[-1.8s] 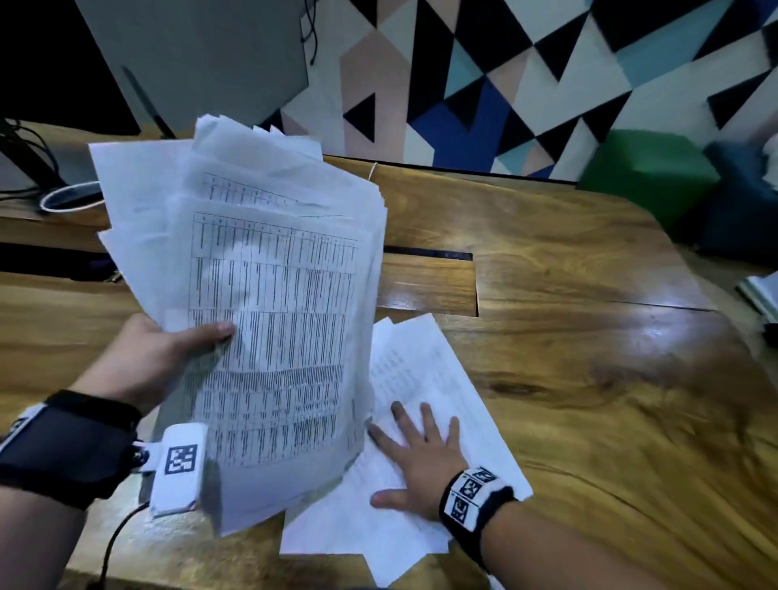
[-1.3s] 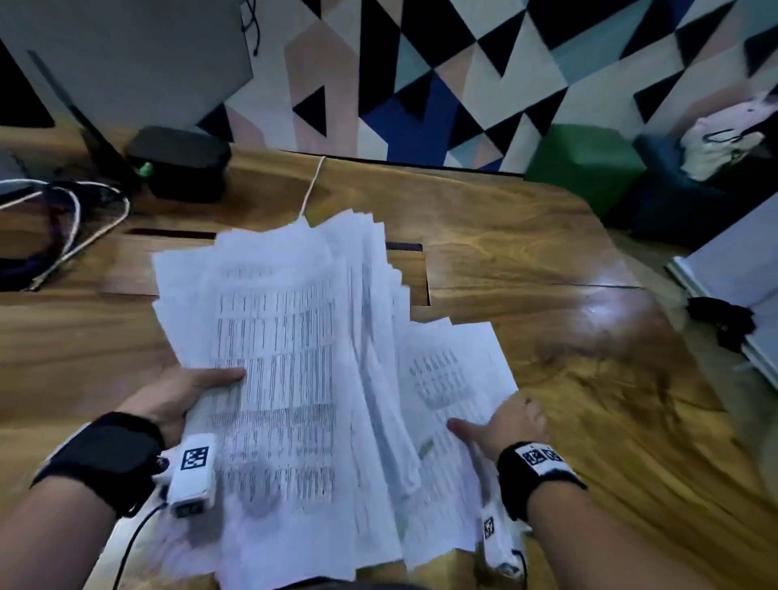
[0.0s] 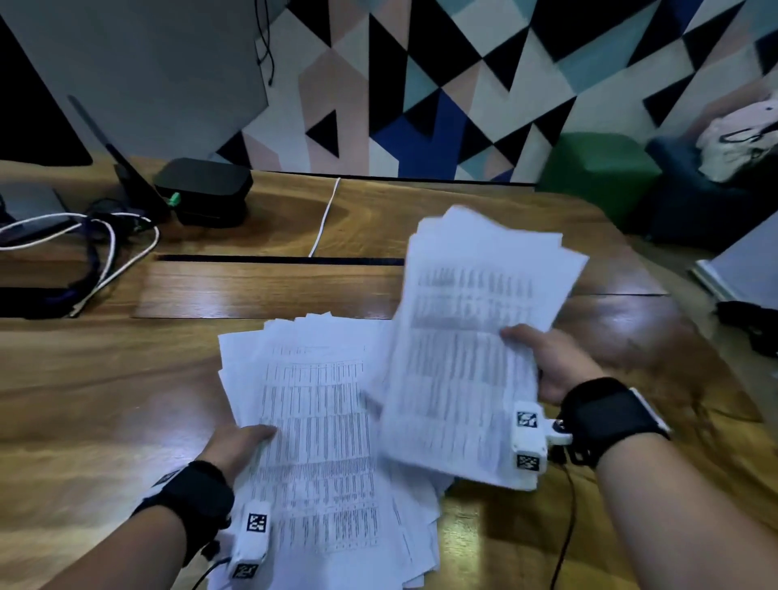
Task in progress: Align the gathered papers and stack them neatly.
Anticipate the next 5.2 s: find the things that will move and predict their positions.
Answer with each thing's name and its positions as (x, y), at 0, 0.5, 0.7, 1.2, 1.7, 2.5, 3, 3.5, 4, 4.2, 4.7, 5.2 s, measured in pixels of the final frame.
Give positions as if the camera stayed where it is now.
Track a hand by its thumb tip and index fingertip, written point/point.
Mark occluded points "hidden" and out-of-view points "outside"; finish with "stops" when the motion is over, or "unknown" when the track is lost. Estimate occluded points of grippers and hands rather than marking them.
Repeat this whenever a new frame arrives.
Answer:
thick stack of printed papers: (322, 450) (352, 444) (368, 441) (374, 450) (375, 439) (404, 284) (385, 307) (393, 328) (389, 346) (384, 337) (400, 285) (394, 316)
left hand: (275, 430)/(273, 420) (300, 413)/(297, 405) (314, 434)/(313, 416) (323, 429)/(318, 424) (334, 434)/(336, 417) (325, 302)/(314, 279) (321, 349)/(318, 341) (289, 337)/(285, 327) (291, 330)/(276, 306) (303, 318)/(286, 295) (286, 289)/(263, 249) (324, 343)/(311, 327)
right hand: (499, 334)/(494, 325) (405, 422)/(421, 412) (421, 411)/(466, 379) (408, 427)/(413, 431) (406, 424)/(408, 414) (448, 346)/(442, 320) (448, 376)/(449, 348) (461, 358)/(466, 346) (470, 344)/(469, 335) (461, 325)/(462, 309) (495, 294)/(498, 265) (459, 359)/(465, 334)

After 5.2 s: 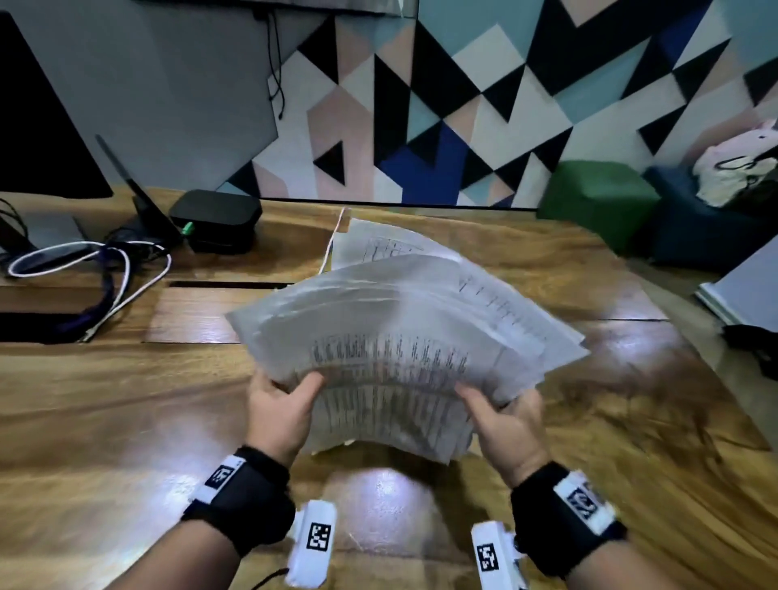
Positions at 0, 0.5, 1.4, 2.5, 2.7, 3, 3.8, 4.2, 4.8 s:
thick stack of printed papers: (395, 343) (395, 348) (396, 304) (391, 351) (394, 338) (392, 370) (358, 378) (370, 383) (330, 446)
left hand: (327, 369)/(316, 353) (315, 367)/(296, 345) (328, 367)/(320, 347) (304, 367)/(289, 336) (324, 360)/(317, 339) (335, 396)/(314, 365) (308, 382)/(308, 386) (304, 391)/(315, 371) (281, 438)/(283, 428)
right hand: (458, 385)/(464, 361) (464, 383)/(462, 366) (452, 373)/(452, 369) (459, 340)/(465, 320) (452, 342)/(442, 326) (459, 342)/(467, 317) (458, 297)/(455, 296) (484, 252)/(465, 248) (581, 229)/(569, 232)

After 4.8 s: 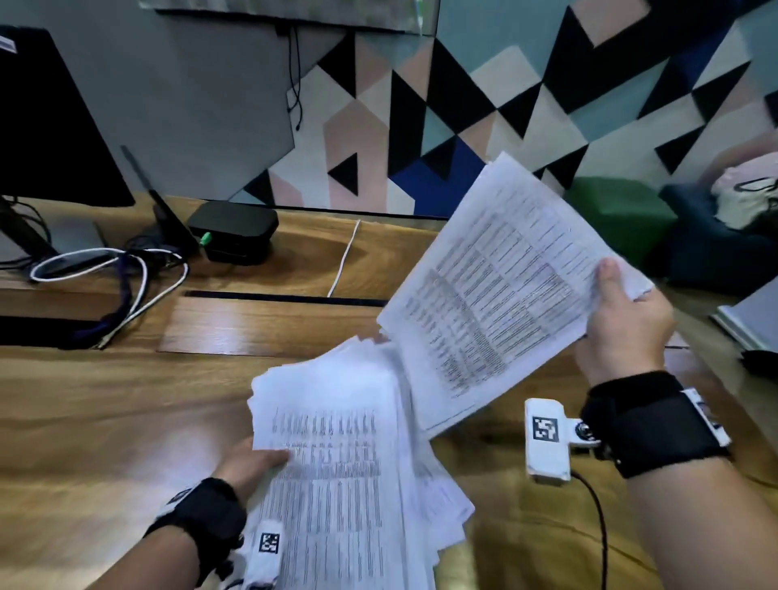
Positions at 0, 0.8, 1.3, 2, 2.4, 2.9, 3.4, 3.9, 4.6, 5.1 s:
thick stack of printed papers: (340, 468) (403, 474) (397, 431) (414, 480) (420, 448) (422, 495) (423, 342) (406, 404) (411, 387) (401, 383)
left hand: (291, 458)/(293, 448) (369, 469)/(371, 454) (358, 444)/(360, 445) (324, 445)/(328, 446) (316, 452)/(329, 427) (328, 474)/(329, 475) (323, 382)/(315, 361) (302, 411)/(302, 400) (294, 405)/(290, 388) (300, 410)/(292, 401)
right hand: (609, 260)/(596, 262) (436, 398)/(443, 408) (489, 435)/(464, 453) (507, 506)/(497, 476) (536, 451)/(523, 434) (514, 502)/(509, 484) (522, 406)/(531, 396) (509, 424)/(510, 432) (515, 427)/(513, 420) (494, 430)/(492, 418)

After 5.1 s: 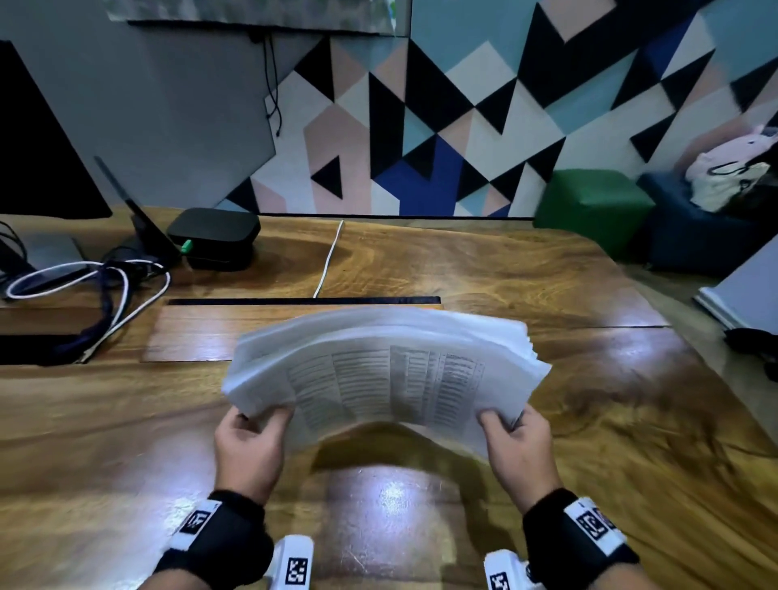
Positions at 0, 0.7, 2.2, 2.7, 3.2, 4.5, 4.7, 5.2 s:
thick stack of printed papers: (387, 375) (410, 393) (418, 363) (407, 379) (403, 442) (368, 414) (377, 438) (412, 428)
left hand: (286, 408)/(278, 400) (367, 398)/(371, 342) (354, 385)/(342, 363) (344, 410)/(343, 387) (338, 412)/(349, 414) (315, 422)/(314, 412) (329, 454)/(326, 456) (272, 437)/(286, 431)
right hand: (481, 415)/(478, 403) (486, 364)/(474, 357) (475, 386)/(475, 372) (466, 413)/(467, 387) (471, 402)/(463, 399) (455, 403)/(446, 405) (479, 406)/(421, 422) (497, 423)/(483, 405)

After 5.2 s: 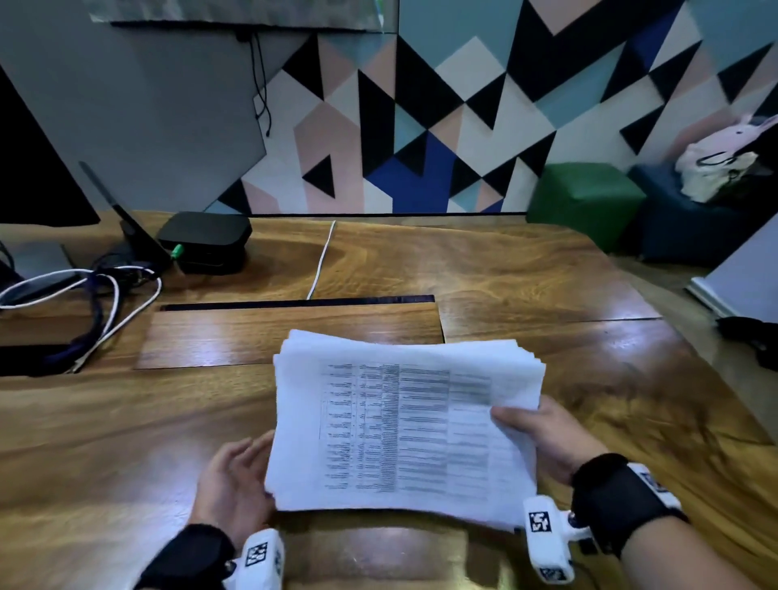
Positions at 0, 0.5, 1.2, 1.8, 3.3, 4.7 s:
thick stack of printed papers: (407, 428) (388, 405) (384, 415) (386, 417) (349, 440) (386, 463)
left hand: (267, 443)/(281, 435) (293, 427)/(285, 408) (260, 375)/(264, 410) (310, 429)/(288, 407) (250, 438)/(256, 420) (303, 459)/(318, 438)
right hand: (491, 421)/(478, 403) (493, 421)/(493, 403) (496, 382)/(501, 381) (494, 375)/(497, 382) (455, 345)/(450, 344) (466, 439)/(454, 426)

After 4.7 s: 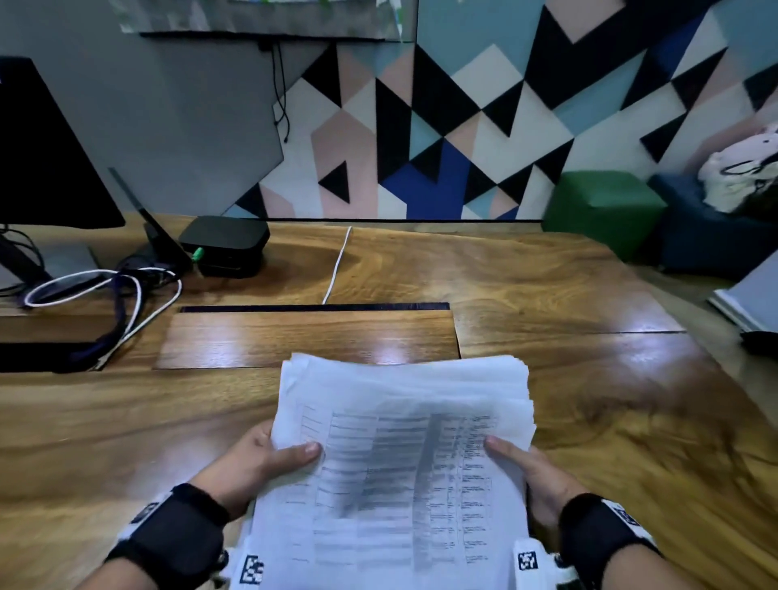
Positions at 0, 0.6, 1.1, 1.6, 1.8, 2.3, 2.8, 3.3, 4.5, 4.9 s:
thick stack of printed papers: (401, 472) (390, 409) (393, 425) (395, 425) (392, 440) (408, 406) (410, 365) (415, 357) (412, 388) (407, 387)
left hand: (321, 465)/(334, 444) (323, 447)/(315, 447) (293, 433)/(296, 412) (288, 422)/(283, 402) (284, 432)/(278, 413) (362, 406)/(360, 336) (345, 366)/(346, 346) (351, 378)/(348, 356) (338, 408)/(342, 382) (342, 407)/(349, 385)
right hand: (483, 450)/(469, 436) (466, 462)/(473, 482) (490, 429)/(487, 415) (502, 415)/(501, 414) (503, 432)/(505, 422) (481, 366)/(478, 356) (508, 333)/(518, 310) (484, 369)/(484, 351) (475, 407)/(475, 387) (477, 409)/(474, 396)

